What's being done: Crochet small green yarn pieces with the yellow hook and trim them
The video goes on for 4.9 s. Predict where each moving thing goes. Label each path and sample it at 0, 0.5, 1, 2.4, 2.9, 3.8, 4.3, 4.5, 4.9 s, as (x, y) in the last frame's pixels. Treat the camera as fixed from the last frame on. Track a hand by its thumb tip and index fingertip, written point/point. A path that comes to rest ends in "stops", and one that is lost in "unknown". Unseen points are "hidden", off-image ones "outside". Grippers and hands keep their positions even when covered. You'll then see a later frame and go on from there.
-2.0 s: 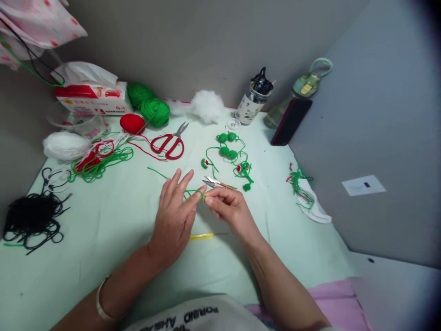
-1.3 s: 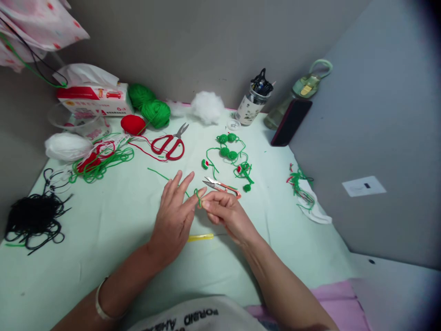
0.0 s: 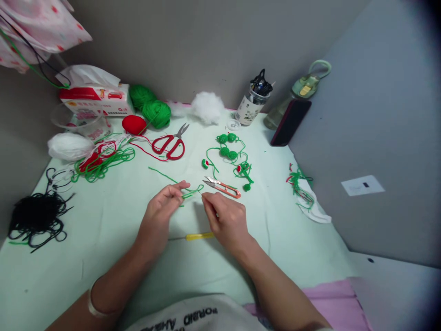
small green and red crochet piece: (205, 165) (205, 165) (205, 165) (210, 164) (214, 199) (204, 211) (204, 215) (205, 215) (207, 227)
loose green yarn strand: (188, 193) (186, 189) (190, 212) (318, 225) hidden hidden hidden hidden hidden
metal yarn needle: (201, 193) (198, 202) hidden hidden hidden hidden (213, 217) (213, 217) (212, 226)
left hand: (184, 195)/(181, 200) (185, 193)/(186, 193) (203, 221)/(202, 221) (218, 171)/(218, 160) (221, 215)/(215, 210) (208, 219)/(206, 214) (206, 221)/(209, 220) (206, 221)/(209, 222) (209, 233)/(210, 239)
right hand: (206, 202)/(198, 202) (203, 202)/(201, 206) (203, 210)/(205, 209) (378, 191)/(367, 175) (228, 221)/(223, 208) (224, 208)/(214, 194) (225, 209)/(214, 214) (227, 209)/(215, 214) (222, 219)/(212, 225)

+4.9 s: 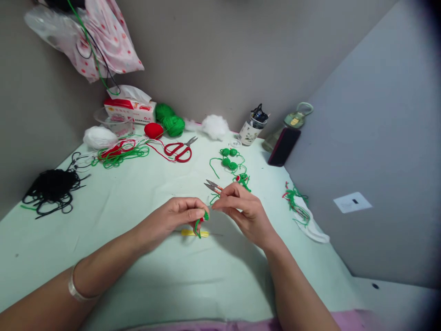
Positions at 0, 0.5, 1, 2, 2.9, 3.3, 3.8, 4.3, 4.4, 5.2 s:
small green and red crochet piece: (205, 217) (203, 216) (203, 219) (202, 216) (202, 217) (198, 207) (194, 210) (183, 191) (182, 190) (202, 203)
left hand: (208, 211)/(207, 220) (208, 211)/(207, 219) (208, 213)/(207, 221) (207, 215)/(211, 217) (208, 216)/(210, 219) (205, 206)/(205, 211) (208, 209)/(200, 212) (195, 192)/(190, 194) (193, 190)/(189, 192) (202, 201)/(199, 201)
right hand: (220, 205)/(211, 208) (218, 207)/(209, 209) (221, 207)/(212, 210) (219, 206)/(213, 207) (215, 208)/(209, 210) (209, 210)/(203, 205) (216, 229)/(195, 224) (247, 212)/(244, 222) (264, 211)/(258, 221) (210, 203)/(209, 203)

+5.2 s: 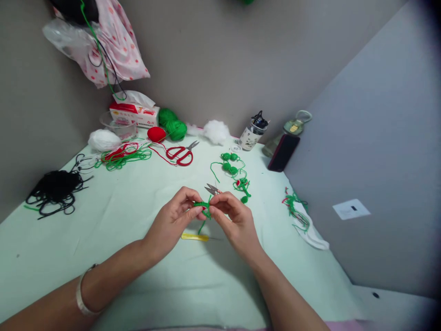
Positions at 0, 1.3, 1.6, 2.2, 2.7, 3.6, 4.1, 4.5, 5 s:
left hand: (203, 205)/(200, 204) (201, 211)/(207, 208) (201, 212)/(208, 211) (201, 210)/(199, 206) (202, 211)/(207, 212) (201, 207)/(198, 209) (201, 212)/(207, 207) (202, 214)/(207, 213) (201, 217)/(208, 217)
right hand: (211, 207)/(210, 207) (211, 210)/(208, 209) (210, 210)/(210, 211) (214, 212)/(203, 210) (209, 210)/(209, 208) (212, 210)/(212, 214) (210, 211)/(207, 211) (210, 210)/(208, 213) (209, 216)/(210, 220)

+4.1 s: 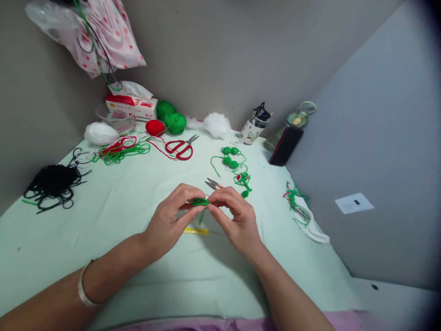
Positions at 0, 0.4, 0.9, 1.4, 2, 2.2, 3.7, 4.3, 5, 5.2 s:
small green and red crochet piece: (201, 202) (203, 204) (202, 209) stops
left hand: (201, 206)/(207, 201) (201, 208)/(206, 207) (201, 212)/(208, 211) (203, 212)/(206, 210) (202, 213)/(212, 213) (201, 213)/(211, 214) (204, 216)/(206, 215) (203, 213)/(207, 212) (204, 206)/(206, 209) (202, 202)/(202, 207)
right hand: (209, 205)/(207, 205) (210, 204)/(208, 207) (208, 210)/(210, 214) (211, 206)/(209, 213) (211, 207)/(210, 214) (210, 209)/(209, 216) (212, 207)/(213, 215) (210, 206)/(209, 207) (206, 207)/(206, 211) (207, 205)/(207, 211)

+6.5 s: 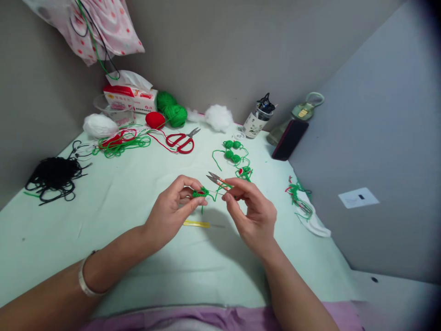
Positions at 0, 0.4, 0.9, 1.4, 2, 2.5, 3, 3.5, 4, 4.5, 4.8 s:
small green and red crochet piece: (201, 193) (200, 194) (199, 198) (202, 196) (205, 195) (203, 193) (205, 198) (205, 198) (205, 200) stops
left hand: (204, 198)/(199, 192) (202, 199)/(200, 194) (200, 201)/(206, 198) (204, 200)/(203, 194) (202, 200)/(207, 199) (202, 196)/(201, 198) (205, 198)/(202, 194) (209, 199)/(209, 197) (207, 201)/(209, 200) (207, 201)/(210, 203) (207, 203)/(210, 206)
right hand: (228, 195)/(225, 183) (224, 202)/(216, 187) (215, 213)/(200, 198) (222, 197)/(214, 196) (211, 199)/(210, 205) (215, 197)/(215, 206) (210, 201)/(209, 199) (228, 189)/(223, 181) (228, 191)/(217, 193) (229, 191)/(216, 195) (224, 196)/(213, 198)

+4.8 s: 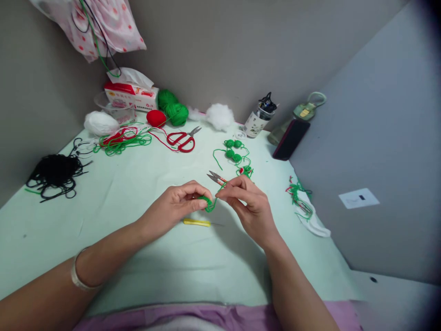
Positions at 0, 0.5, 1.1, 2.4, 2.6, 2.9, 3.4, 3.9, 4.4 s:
small green and red crochet piece: (207, 201) (207, 200) (198, 204) (206, 199) (206, 199) (207, 202) (205, 201) (201, 200) (205, 203)
metal yarn needle: (215, 198) hidden hidden (220, 197) (219, 197) (217, 200) (216, 198) (239, 186) (265, 172)
left hand: (208, 202)/(212, 205) (209, 198)/(210, 200) (206, 209)/(203, 207) (209, 201)/(213, 203) (209, 200)/(213, 204) (210, 203)/(214, 209) (210, 202)/(209, 204) (208, 204)/(204, 205) (211, 205)/(206, 206)
right hand: (226, 195)/(215, 196) (214, 197)/(210, 196) (227, 199)/(218, 201) (229, 194)/(220, 196) (230, 194)/(219, 197) (227, 197)/(218, 200) (221, 195)/(217, 197) (216, 203)/(208, 204) (281, 172)/(279, 175)

